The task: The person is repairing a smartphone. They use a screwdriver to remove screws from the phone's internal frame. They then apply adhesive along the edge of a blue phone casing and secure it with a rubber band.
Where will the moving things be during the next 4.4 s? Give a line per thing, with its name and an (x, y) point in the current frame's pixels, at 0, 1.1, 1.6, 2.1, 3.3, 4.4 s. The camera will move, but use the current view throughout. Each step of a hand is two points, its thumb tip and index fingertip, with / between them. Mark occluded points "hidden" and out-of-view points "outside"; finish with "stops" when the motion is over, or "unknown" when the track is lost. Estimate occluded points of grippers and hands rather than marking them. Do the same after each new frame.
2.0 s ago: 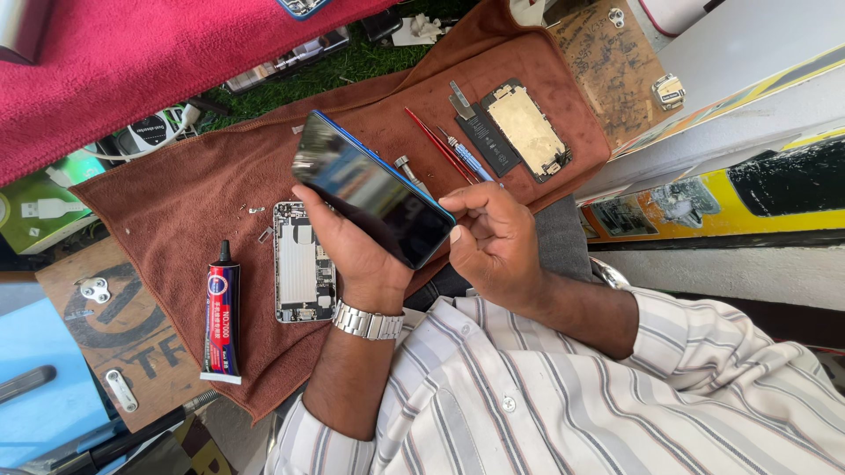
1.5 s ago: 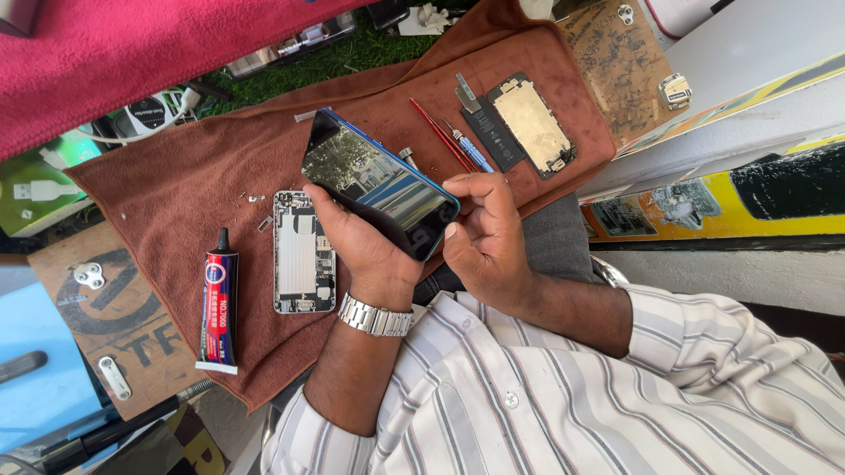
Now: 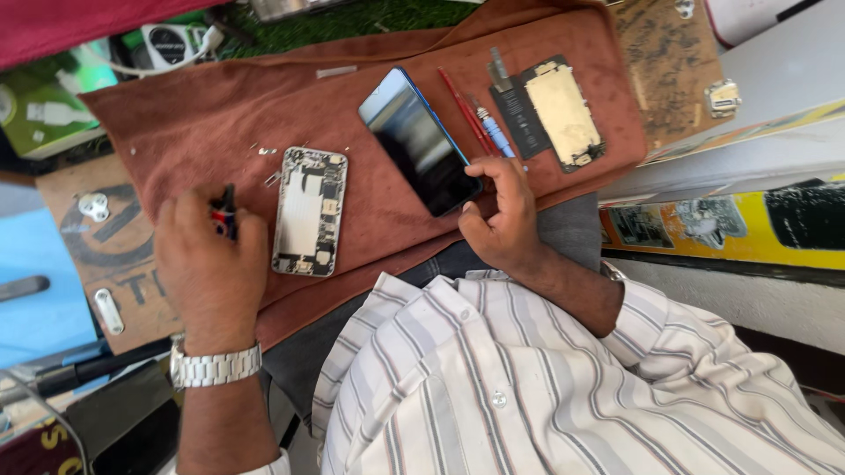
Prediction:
blue-edged smartphone: (420, 141) (438, 134) stops
black and red glue tube: (223, 222) (487, 217) (523, 236) (623, 152) (564, 167) (584, 154)
small black glue cap: (228, 194) hidden hidden hidden (259, 197) (259, 197)
left hand: (241, 213)/(223, 196) (416, 168)/(409, 203) (469, 163)/(462, 185) (507, 170)/(498, 177) (471, 209)/(453, 188) (374, 184)/(360, 200)
right hand: (471, 205)/(473, 170) (523, 247)/(523, 183) (515, 279)/(496, 207) (605, 144)/(540, 139) (587, 144)/(530, 161) (594, 146)/(546, 142)

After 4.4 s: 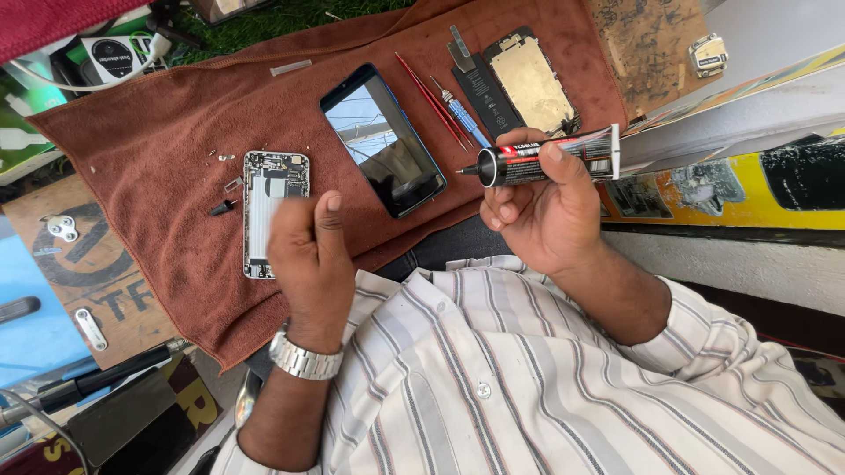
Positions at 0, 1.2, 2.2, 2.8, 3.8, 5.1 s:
blue-edged smartphone: (383, 140) (396, 218) (394, 235) (394, 235) (398, 233) (397, 223)
black and red glue tube: (547, 160) (561, 168) (555, 243) (541, 247) (532, 255) (531, 320)
left hand: (340, 198)/(328, 215) (444, 246)/(371, 192) (452, 247)/(380, 203) (454, 258)/(380, 203) (452, 253)/(381, 204) (457, 248)/(378, 206)
right hand: (559, 149)/(511, 146) (569, 177)/(529, 155) (491, 248)/(515, 181) (480, 249)/(494, 187) (466, 257)/(488, 201) (475, 288)/(494, 248)

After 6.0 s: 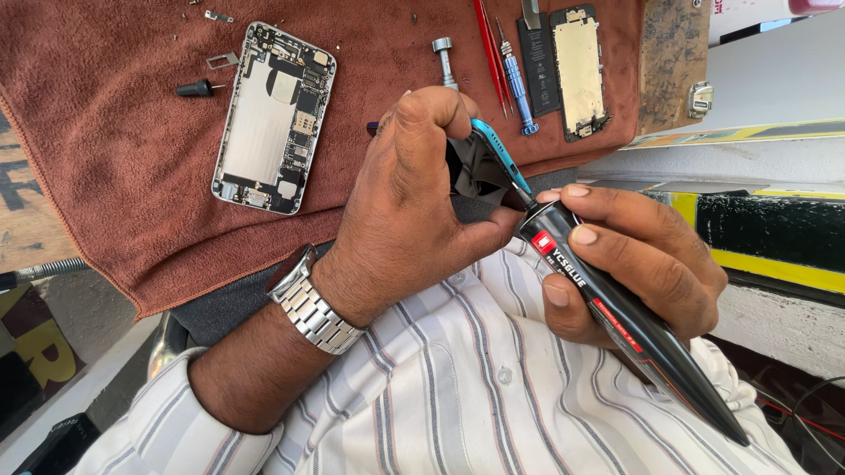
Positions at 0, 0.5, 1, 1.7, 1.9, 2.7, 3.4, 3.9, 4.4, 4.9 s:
blue-edged smartphone: (478, 158) (478, 161) (482, 164) (484, 168) (486, 172) (499, 182) (497, 185) (497, 184) (498, 185) (476, 167)
black and red glue tube: (621, 314) (619, 304) (614, 299) (614, 286) (616, 287) (710, 250) (686, 281) (686, 268) (681, 275) (715, 234)
left hand: (510, 209)/(459, 132) (508, 212)/(460, 131) (510, 220)/(469, 129) (516, 223)/(482, 133) (516, 226)/(486, 136) (522, 219)/(500, 150) (521, 228)/(505, 150) (521, 227)/(509, 143) (523, 227)/(510, 147) (503, 213)/(510, 148)
right hand: (547, 272)/(591, 229) (543, 272)/(592, 223) (542, 257)/(589, 216) (537, 250)/(583, 205) (541, 251)/(585, 203) (641, 241)/(651, 173) (580, 246)/(616, 181) (589, 243)/(620, 180) (585, 245)/(622, 182) (642, 222)/(668, 155)

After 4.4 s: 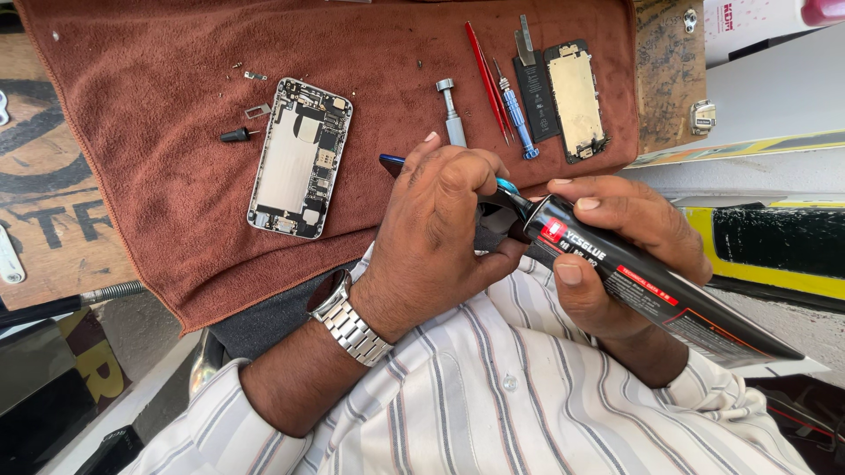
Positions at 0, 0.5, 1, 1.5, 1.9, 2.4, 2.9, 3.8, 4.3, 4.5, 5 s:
blue-edged smartphone: (488, 208) (468, 193) (444, 177) (440, 175) (440, 176) (440, 176) (442, 175) (435, 107) stops
black and red glue tube: (654, 284) (688, 245) (680, 260) (654, 278) (649, 276) (654, 277) (677, 242) (583, 179) (620, 217) (613, 222) (608, 219)
left hand: (517, 245)/(493, 175) (499, 233)/(494, 176) (499, 213)/(496, 168) (497, 213)/(499, 170) (497, 216)/(500, 173) (502, 218)/(500, 178) (502, 211)/(505, 176) (489, 168)/(502, 155) (469, 174)/(487, 149) (464, 175)/(486, 145) (462, 174)/(486, 147)
right hand: (564, 260)/(597, 201) (618, 236)/(641, 174) (609, 243)/(605, 186) (565, 248)/(579, 194) (561, 246)/(578, 195) (562, 242)/(575, 193) (617, 215)/(632, 154) (541, 166)/(537, 119) (565, 196)/(575, 155) (548, 208)/(554, 174) (539, 202)/(544, 170)

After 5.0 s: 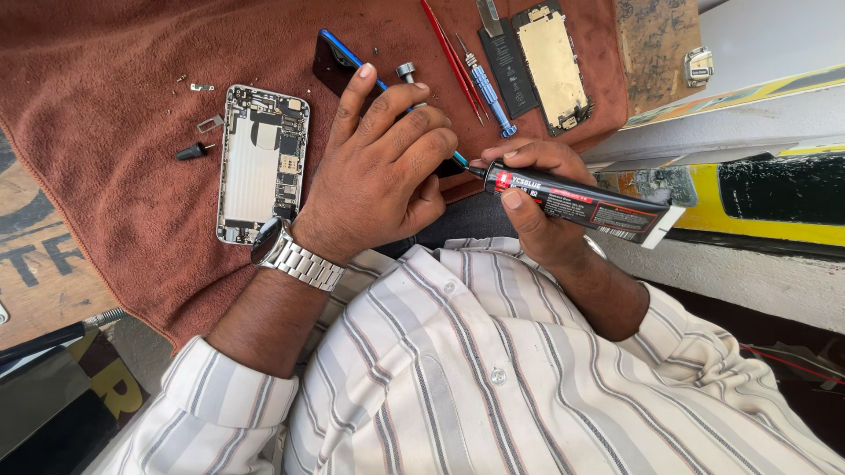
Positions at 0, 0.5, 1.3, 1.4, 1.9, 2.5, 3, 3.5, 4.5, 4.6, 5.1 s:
black and red glue tube: (581, 205) (567, 232) (565, 219) (561, 219) (562, 220) (557, 217) (564, 221) (553, 216) (521, 202) stops
left hand: (429, 172)/(449, 143) (428, 167)/(446, 144) (424, 166)/(441, 145) (426, 166)/(441, 145) (423, 166)/(441, 147) (423, 171)/(440, 142) (403, 158)/(420, 125) (405, 160)/(423, 130) (399, 167)/(417, 124) (395, 166)/(415, 123) (388, 166)/(414, 125)
right hand: (509, 194)/(512, 160) (490, 209)/(502, 178) (492, 201)/(503, 164) (489, 200)/(500, 164) (490, 201)/(500, 164) (480, 200)/(493, 161) (486, 200)/(501, 164) (479, 197)/(492, 161) (448, 181)/(461, 142) stops

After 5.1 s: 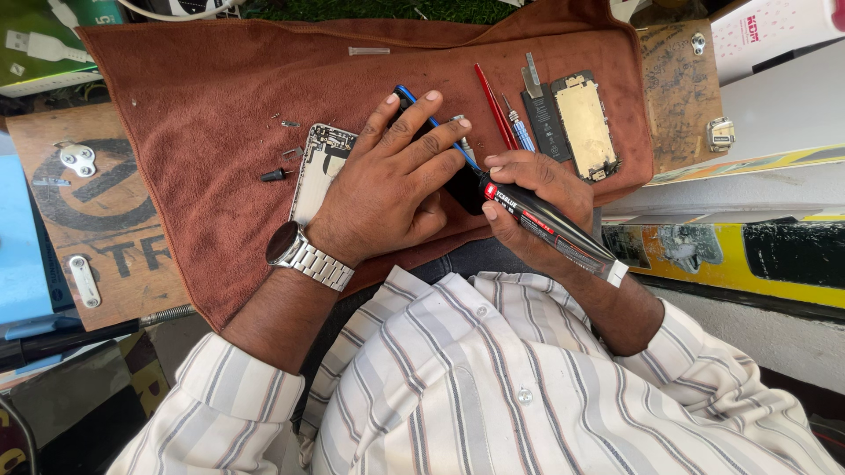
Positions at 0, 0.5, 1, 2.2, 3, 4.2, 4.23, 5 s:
black and red glue tube: (551, 230) (556, 226) (607, 221) (555, 225) (538, 214) (519, 204) (519, 203) (514, 197)
left hand: (432, 194)/(458, 161) (436, 203)/(458, 169) (427, 202)/(468, 162) (441, 190)/(468, 149) (434, 187)/(467, 149) (418, 160)/(449, 126) (417, 159)/(448, 126) (409, 157)/(434, 132)
right hand: (485, 208)/(497, 173) (492, 206)/(506, 170) (542, 198)/(552, 167) (494, 212)/(522, 173) (477, 205)/(503, 167) (462, 192)/(483, 153) (462, 192)/(484, 153) (461, 181)/(485, 142)

